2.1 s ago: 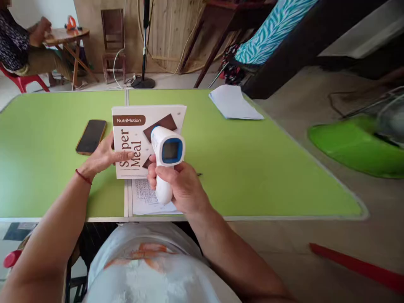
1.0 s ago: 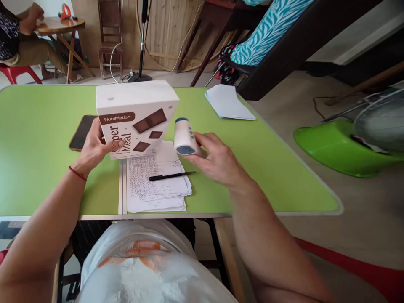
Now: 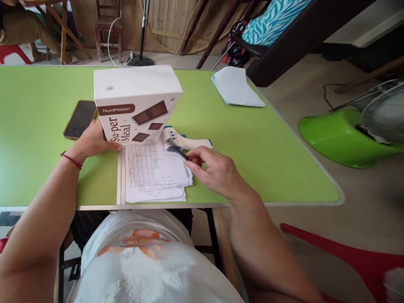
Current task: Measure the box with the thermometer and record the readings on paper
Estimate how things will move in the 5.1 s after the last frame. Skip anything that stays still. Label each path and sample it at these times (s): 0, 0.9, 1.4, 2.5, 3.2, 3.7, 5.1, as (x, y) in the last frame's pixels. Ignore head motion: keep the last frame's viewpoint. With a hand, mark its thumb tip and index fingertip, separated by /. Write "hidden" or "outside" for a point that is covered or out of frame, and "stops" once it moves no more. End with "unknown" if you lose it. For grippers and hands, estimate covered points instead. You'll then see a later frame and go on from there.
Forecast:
black pen: (182, 153) (193, 176) (192, 177) (195, 176) (195, 176) (198, 175) (205, 179)
right hand: (184, 163)/(185, 164) (169, 171)/(174, 176) (168, 171)/(173, 176) (170, 171)/(175, 176) (171, 171)/(176, 176) (172, 170)/(177, 175) (180, 165)/(183, 168)

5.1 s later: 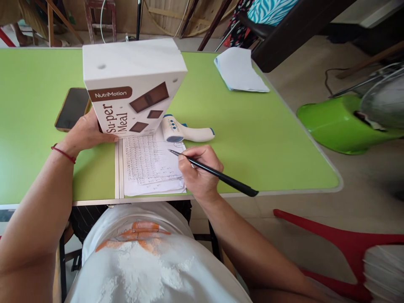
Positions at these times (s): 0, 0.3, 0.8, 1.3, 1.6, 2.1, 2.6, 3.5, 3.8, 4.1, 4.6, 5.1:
white Super Meal box: (131, 90) (131, 91) (130, 91) (129, 91) (134, 111) (132, 112) (132, 113) (133, 112) (126, 92) (130, 94) (133, 97) (135, 96)
white and blue infrared thermometer: (186, 131) (186, 131) (180, 132) (189, 119) (221, 117) (160, 129) (155, 130) (154, 128) (211, 98) (180, 130) (185, 134) (185, 134)
black pen: (213, 172) (171, 169) (198, 151) (198, 151) (198, 151) (198, 151) (198, 151) (198, 151) (198, 151) (198, 151) (198, 151) (223, 157)
right hand: (180, 156)/(183, 160) (183, 153)/(174, 153) (193, 141)/(184, 132) (188, 137)/(192, 118) (179, 152)/(171, 133) (141, 146)/(141, 140) (135, 144)/(138, 144) (135, 143)/(134, 142) (176, 138)/(181, 119) (177, 142)/(177, 126) (187, 152)/(179, 149) (180, 158)/(181, 158)

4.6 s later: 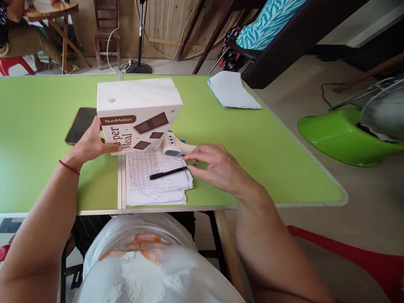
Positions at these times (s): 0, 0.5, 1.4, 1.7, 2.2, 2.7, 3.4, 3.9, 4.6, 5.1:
black pen: (170, 172) (216, 171) (196, 182) (198, 181) (197, 181) (198, 180) (199, 180) (196, 180) (203, 184) (176, 176)
left hand: (124, 151)/(118, 122) (122, 158)/(122, 138) (123, 157)/(124, 137) (122, 158)/(123, 137) (123, 157)/(122, 137) (123, 158)/(123, 136) (122, 158)/(121, 137) (122, 158)/(122, 136) (121, 158)/(121, 136) (127, 152)/(121, 124)
right hand: (187, 164)/(180, 162) (180, 171)/(181, 171) (167, 178)/(169, 182) (169, 178)/(170, 181) (169, 178)/(171, 182) (171, 177)/(172, 180) (171, 176)/(173, 180) (171, 176)/(173, 181) (177, 173)/(179, 177) (196, 170)/(188, 172)

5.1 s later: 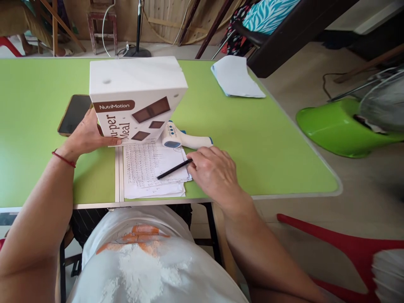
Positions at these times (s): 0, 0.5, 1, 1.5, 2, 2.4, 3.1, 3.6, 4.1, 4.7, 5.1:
white Super Meal box: (135, 102) (133, 103) (131, 116) (133, 117) (132, 116) (133, 117) (132, 116) (132, 101) (134, 102) (138, 98) (139, 97)
white and blue infrared thermometer: (184, 139) (176, 136) (186, 131) (153, 135) (151, 135) (151, 136) (153, 138) (183, 132) (182, 135) (186, 137) (186, 137)
black pen: (175, 168) (193, 151) (193, 151) (193, 151) (193, 151) (193, 151) (193, 151) (193, 151) (193, 151) (222, 172) (197, 174)
left hand: (123, 143)/(117, 113) (124, 136)/(114, 109) (120, 132)/(113, 120) (122, 135)/(115, 119) (121, 135)/(115, 120) (121, 136)/(115, 119) (119, 133)/(114, 118) (121, 130)/(110, 104) (121, 143)/(114, 111) (120, 148)/(118, 122) (119, 150)/(117, 121)
right hand: (195, 161)/(186, 163) (182, 146)/(176, 136) (164, 151)/(163, 151) (138, 153)/(141, 147) (137, 150)/(138, 147) (136, 149)/(137, 147) (141, 150)/(140, 149) (184, 141)/(185, 124) (186, 146)/(183, 141) (181, 166)/(183, 166) (169, 170)/(171, 175)

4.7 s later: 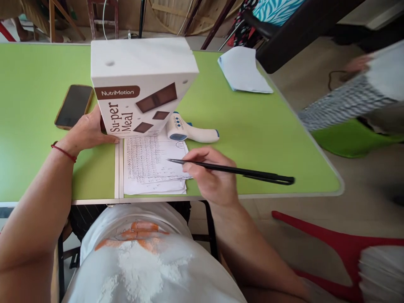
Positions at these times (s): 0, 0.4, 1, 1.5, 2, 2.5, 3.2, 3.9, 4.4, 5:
black pen: (232, 170) (202, 171) (201, 174) (203, 173) (204, 173) (204, 172) (206, 172) (206, 173) (206, 177) (197, 149)
left hand: (120, 143)/(118, 115) (119, 144)/(118, 113) (120, 143)/(118, 114) (119, 143)/(117, 115) (120, 143)/(116, 114) (120, 141)/(117, 114) (120, 142)/(117, 115) (120, 141)/(118, 114) (121, 141)/(119, 116) (127, 133)/(117, 103)
right hand: (184, 162)/(186, 163) (171, 166)/(173, 171) (169, 168)/(172, 173) (171, 167)/(173, 172) (171, 168)/(173, 173) (172, 167)/(174, 172) (173, 166)/(175, 171) (173, 166)/(175, 172) (185, 159)/(182, 158) (194, 144)/(184, 136)

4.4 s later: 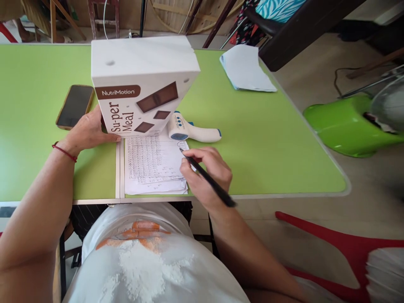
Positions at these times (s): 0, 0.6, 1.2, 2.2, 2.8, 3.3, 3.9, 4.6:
white Super Meal box: (141, 88) (138, 88) (136, 92) (136, 106) (136, 106) (136, 106) (132, 82) (142, 91)
white and blue infrared thermometer: (192, 131) (192, 131) (201, 110) (157, 128) (157, 126) (156, 127) (198, 123) (186, 134)
black pen: (207, 177) (197, 149) stops
left hand: (122, 141)/(119, 116) (127, 133)/(117, 103) (123, 124)/(112, 104) (122, 131)/(117, 109) (122, 131)/(116, 111) (122, 131)/(117, 110) (119, 121)/(108, 96) (121, 144)/(112, 111)
right hand: (186, 158)/(182, 158) (195, 143)/(185, 135) (190, 135)/(200, 116) (138, 145)/(139, 141) (137, 143)/(138, 139) (138, 142)/(138, 137) (191, 135)/(204, 117) (190, 147)/(183, 147)

